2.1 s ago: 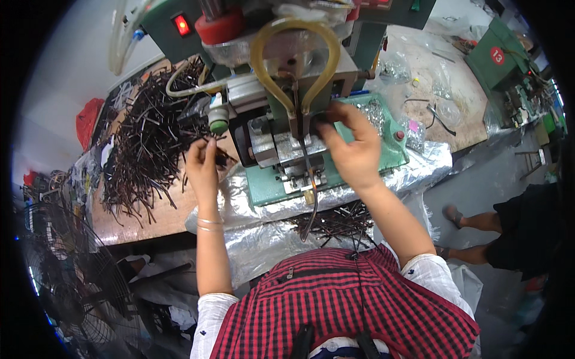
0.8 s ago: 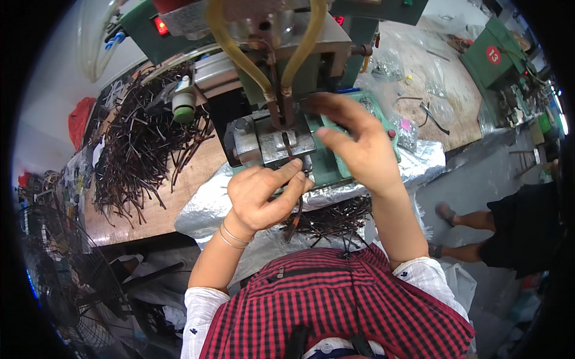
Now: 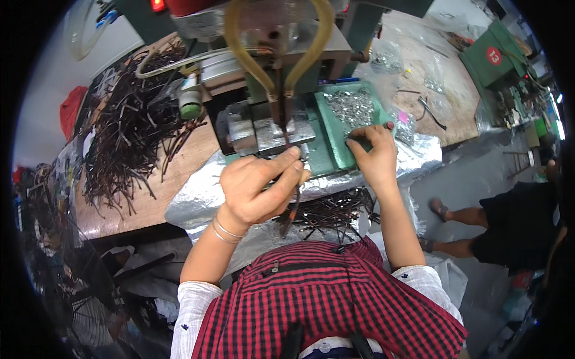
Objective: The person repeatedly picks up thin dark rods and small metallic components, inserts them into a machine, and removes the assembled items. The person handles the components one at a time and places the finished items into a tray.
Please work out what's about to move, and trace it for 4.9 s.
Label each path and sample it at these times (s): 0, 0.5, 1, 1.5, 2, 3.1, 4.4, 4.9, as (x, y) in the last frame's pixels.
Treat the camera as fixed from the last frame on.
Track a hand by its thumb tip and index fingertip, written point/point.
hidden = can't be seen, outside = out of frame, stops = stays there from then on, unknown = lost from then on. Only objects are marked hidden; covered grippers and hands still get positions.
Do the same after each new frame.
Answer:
thin dark eyeglass temple rod: hidden hidden hidden (165, 135) (307, 173) (300, 180) hidden hidden
thin dark eyeglass temple rod: hidden hidden hidden hidden hidden (180, 139) (156, 103) (296, 178)
left hand: (299, 173)/(301, 166) (168, 141)/(168, 136) (186, 151)/(185, 148) (171, 134)/(172, 132) (310, 182)/(302, 178) (177, 149)/(175, 144) (182, 106)/(169, 102) (288, 172)/(294, 168)
right hand: (356, 143)/(358, 137) (367, 129)/(366, 122) (379, 142)/(377, 133) (294, 119)/(310, 90) (363, 142)/(356, 128) (365, 146)/(367, 143) (284, 123)/(309, 87) (324, 128)/(331, 90)

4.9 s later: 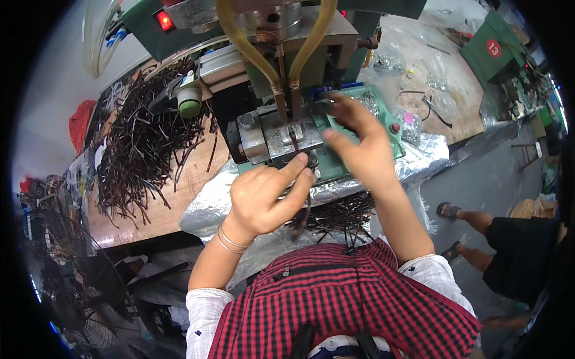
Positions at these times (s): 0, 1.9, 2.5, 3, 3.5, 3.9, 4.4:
thin dark eyeglass temple rod: hidden (194, 149) (308, 180) stops
left hand: (298, 177)/(303, 172) (203, 144)/(204, 143) (311, 176)/(307, 174) (240, 195)/(240, 170) (254, 181)/(265, 164) (211, 224)/(216, 210) (181, 159)/(179, 155)
right hand: (330, 132)/(335, 96) (303, 125)/(316, 97) (376, 106)/(383, 79) (372, 143)/(377, 141) (374, 134)/(375, 128) (371, 142)/(371, 136) (296, 130)/(316, 96)

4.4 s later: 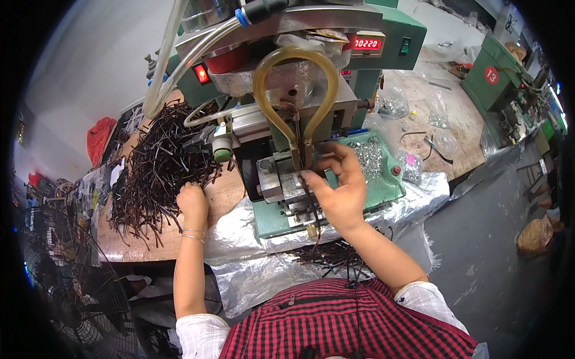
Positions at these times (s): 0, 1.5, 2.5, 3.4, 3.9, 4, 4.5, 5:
thin dark eyeglass temple rod: hidden (215, 191) (319, 221) (316, 218) (316, 218) hidden hidden hidden
thin dark eyeglass temple rod: hidden hidden hidden (216, 193) (224, 195) (236, 217) (316, 216) (315, 218)
left hand: (197, 192)/(195, 188) (211, 195)/(209, 191) (303, 224)/(305, 217) (213, 191)/(213, 180) (227, 193)/(223, 189) (252, 208)/(245, 205) (323, 213)/(318, 213) (270, 248)/(272, 245)
right hand: (306, 175)/(324, 145) (357, 171)/(357, 167) (376, 177)/(375, 170) (356, 186)/(353, 178) (310, 172)/(323, 145) (306, 175)/(319, 142) (385, 158)/(390, 141) (371, 177)/(374, 174)

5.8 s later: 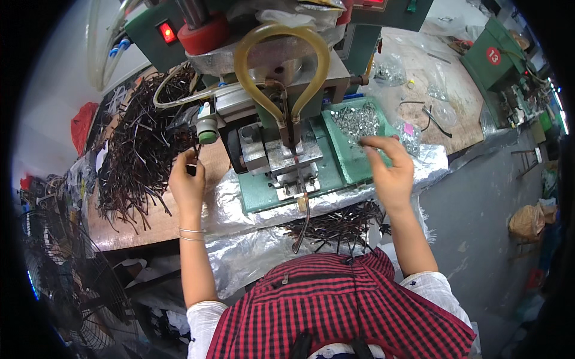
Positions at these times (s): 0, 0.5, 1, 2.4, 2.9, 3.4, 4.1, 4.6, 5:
thin dark eyeglass temple rod: (194, 158) (191, 188) (308, 189) (311, 193) hidden hidden hidden hidden hidden
thin dark eyeglass temple rod: hidden hidden hidden (200, 159) (191, 172) (308, 192) stops
small bunch of dark rods: hidden hidden hidden hidden hidden hidden (203, 128) (210, 140) (208, 160)
left hand: (200, 161)/(195, 157) (201, 179)/(195, 170) (311, 191)/(308, 191) (194, 147)/(196, 142) (201, 164)/(196, 162) (312, 184)/(307, 184) (211, 126)/(201, 121) (214, 148)/(210, 148) (195, 161)/(194, 161)
right hand: (368, 150)/(365, 141) (297, 141)/(310, 108) (389, 122)/(398, 97) (361, 148)/(359, 141) (291, 146)/(311, 104) (397, 134)/(404, 103) (380, 148)/(384, 146) (389, 153)/(388, 146) (310, 138)/(319, 115)

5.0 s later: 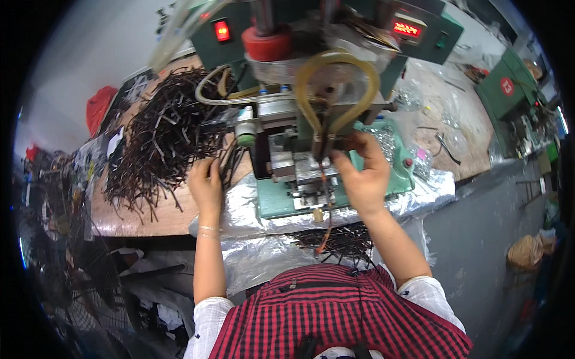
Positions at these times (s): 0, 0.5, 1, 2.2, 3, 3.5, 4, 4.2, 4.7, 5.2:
thin dark eyeglass temple rod: (218, 166) (237, 216) (327, 202) (329, 208) (329, 208) hidden hidden hidden hidden hidden
thin dark eyeglass temple rod: hidden hidden hidden (154, 199) (201, 156) (208, 165) (327, 204) stops
left hand: (214, 162)/(214, 161) (259, 236)/(249, 233) (322, 243)/(313, 247) (160, 192)/(155, 191) (205, 152)/(204, 152) (231, 153)/(227, 143) (328, 202)/(327, 202) (327, 202)/(326, 200) (178, 189)/(176, 185) (199, 172)/(196, 168)
right hand: (333, 155)/(344, 134) (328, 186)/(333, 141) (380, 176)/(377, 164) (384, 170)/(387, 169) (339, 151)/(339, 143) (324, 176)/(334, 132) (398, 161)/(394, 149) (381, 172)/(382, 167) (389, 163)/(391, 156) (392, 176)/(391, 168)

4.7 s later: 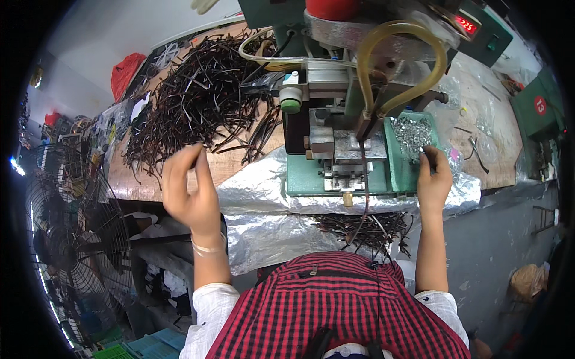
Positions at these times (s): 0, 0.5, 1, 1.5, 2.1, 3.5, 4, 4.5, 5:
thin dark eyeglass temple rod: hidden (229, 136) (242, 136) (361, 186) (371, 190) hidden hidden hidden hidden
thin dark eyeglass temple rod: hidden hidden hidden hidden hidden (225, 105) (356, 186) (356, 189) (367, 190)
left hand: (203, 153)/(202, 148) (227, 139)/(224, 135) (251, 134)/(250, 128) (364, 188)/(361, 187) (343, 204)/(355, 192) (253, 95)/(267, 91) (371, 195)/(370, 186) (370, 192)/(369, 185) (249, 131)/(245, 124)
right hand: (424, 156)/(427, 150) (426, 171)/(426, 162) (366, 137)/(384, 111) (428, 142)/(436, 118) (410, 161)/(414, 157) (361, 139)/(388, 111) (414, 166)/(414, 148) (422, 168)/(425, 166) (420, 157)/(420, 154)

